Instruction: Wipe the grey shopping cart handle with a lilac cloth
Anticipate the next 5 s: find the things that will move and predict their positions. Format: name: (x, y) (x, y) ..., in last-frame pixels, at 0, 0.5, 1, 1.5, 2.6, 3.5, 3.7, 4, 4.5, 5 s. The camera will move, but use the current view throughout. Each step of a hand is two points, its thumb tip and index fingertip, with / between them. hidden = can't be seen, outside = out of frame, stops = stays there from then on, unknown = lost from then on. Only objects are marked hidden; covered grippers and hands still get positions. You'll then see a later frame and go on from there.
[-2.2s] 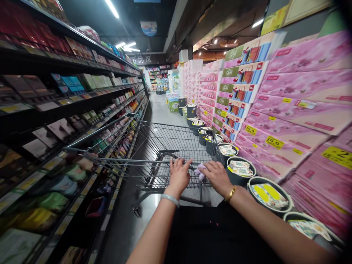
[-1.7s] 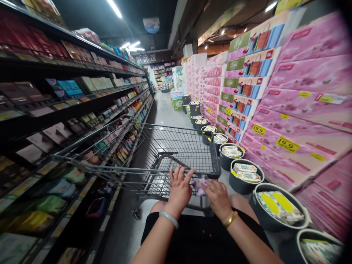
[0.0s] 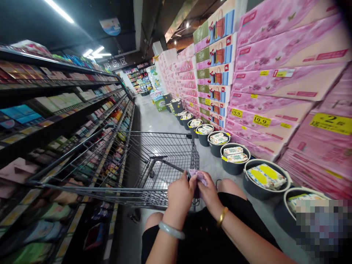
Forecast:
grey wire shopping cart: (139, 170) (142, 167) (143, 167) (142, 168) (147, 165) (151, 156) (152, 155) (151, 154) (151, 157) (151, 159)
lilac cloth: (198, 177) (194, 177) (187, 179) (188, 186) (186, 181) (195, 174) (195, 177) (190, 184) (181, 200) (168, 221)
left hand: (194, 176)/(187, 174) (192, 188)/(181, 193) (182, 199)/(175, 205) (172, 208)/(169, 203) (167, 197)/(163, 202) (181, 172)/(176, 176) (180, 172)/(177, 176) (180, 171)/(177, 175) (178, 172)/(175, 169) (166, 185)/(161, 193)
right hand: (196, 180)/(196, 174) (196, 179)/(195, 173) (191, 182)/(190, 174) (189, 189)/(188, 182) (190, 182)/(187, 177) (197, 175)/(197, 169) (196, 177)/(198, 173) (187, 188)/(189, 183) unknown

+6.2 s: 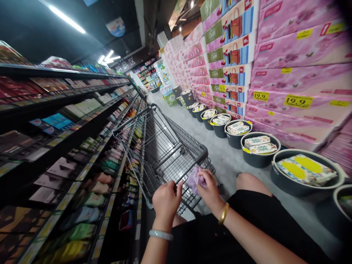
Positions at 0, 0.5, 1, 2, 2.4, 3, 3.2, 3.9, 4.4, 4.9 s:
lilac cloth: (194, 179) (195, 174) (207, 170) (203, 185) (198, 176) (196, 179) (192, 172) (198, 177) (197, 166) (200, 159)
left hand: (180, 183)/(174, 192) (172, 183)/(167, 191) (196, 168)/(191, 170) (173, 185)/(173, 194) (189, 173)/(183, 173) (185, 191)/(183, 198) (183, 200)/(181, 203) (187, 168)/(184, 166) (185, 169)/(183, 168) (189, 174)/(185, 172)
right hand: (200, 182)/(197, 178) (201, 176)/(199, 171) (209, 170)/(208, 166) (204, 180)/(204, 177) (199, 179)/(197, 172) (197, 181)/(196, 178) (195, 178)/(193, 175) (198, 176)/(195, 174) (197, 167)/(195, 165) (198, 158)/(198, 156)

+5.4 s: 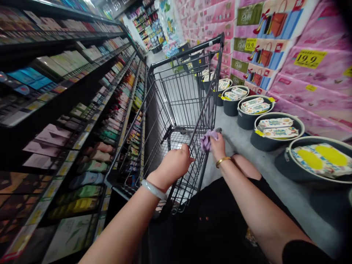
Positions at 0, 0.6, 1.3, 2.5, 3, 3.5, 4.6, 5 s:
grey wire shopping cart: (173, 129) (181, 125) (185, 121) (186, 117) (177, 123) (173, 132) (160, 138) (157, 140)
lilac cloth: (208, 139) (210, 127) (214, 135) (233, 114) (222, 128) (198, 142) (174, 169) (170, 175)
left hand: (192, 158)/(186, 154) (177, 160)/(172, 157) (205, 125)/(198, 126) (190, 136)/(187, 135) (171, 146)/(168, 146) (147, 164)/(146, 171) (146, 169)/(146, 173) (145, 170)/(146, 174)
right hand: (210, 134)/(211, 132) (210, 127)/(211, 123) (214, 130)/(214, 130) (229, 122)/(235, 117) (219, 131)/(225, 127) (194, 148)/(199, 143) (175, 174)/(172, 172) (174, 180)/(167, 181)

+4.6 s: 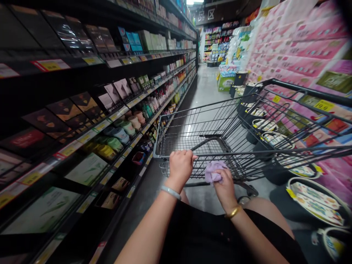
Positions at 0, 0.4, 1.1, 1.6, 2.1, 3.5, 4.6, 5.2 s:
grey wire shopping cart: (225, 138) (224, 138) (228, 141) (229, 143) (231, 143) (236, 139) (207, 141) (190, 136)
lilac cloth: (215, 171) (205, 174) (202, 167) (205, 174) (219, 173) (222, 163) (222, 170) (217, 150)
left hand: (197, 155)/(190, 159) (197, 155)/(190, 159) (195, 158)/(191, 160) (196, 158)/(189, 161) (197, 158)/(189, 162) (192, 160)/(187, 164) (166, 179)/(163, 186) (163, 181)/(163, 188)
right hand: (213, 175)/(212, 172) (206, 180)/(201, 177) (208, 177)/(202, 173) (215, 180)/(207, 176) (228, 178)/(222, 171) (232, 170)/(225, 162) (226, 171)/(223, 162) unknown

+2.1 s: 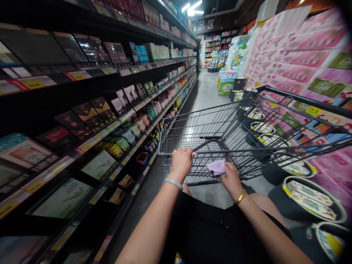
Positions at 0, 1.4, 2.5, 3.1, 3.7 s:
grey wire shopping cart: (225, 139) (230, 136) (206, 138) (191, 136) (179, 132)
lilac cloth: (217, 167) (218, 157) (219, 163) (215, 146) (211, 131)
left hand: (197, 153)/(191, 156) (193, 154)/(189, 158) (171, 169)/(168, 176) (168, 171)/(168, 177) (177, 164)/(176, 166)
right hand: (224, 171)/(219, 165) (227, 163)/(222, 156) (222, 165)/(220, 156) unknown

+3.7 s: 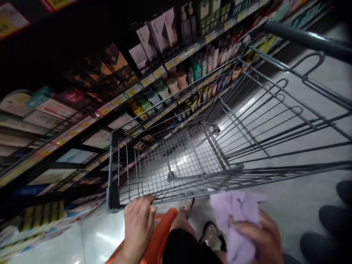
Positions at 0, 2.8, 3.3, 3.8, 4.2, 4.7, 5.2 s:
grey wire shopping cart: (198, 143) hidden (189, 154) (201, 193) (194, 210) (187, 209) (192, 198)
lilac cloth: (238, 220) hidden (187, 186) (195, 209) (194, 227) (190, 215) (186, 218)

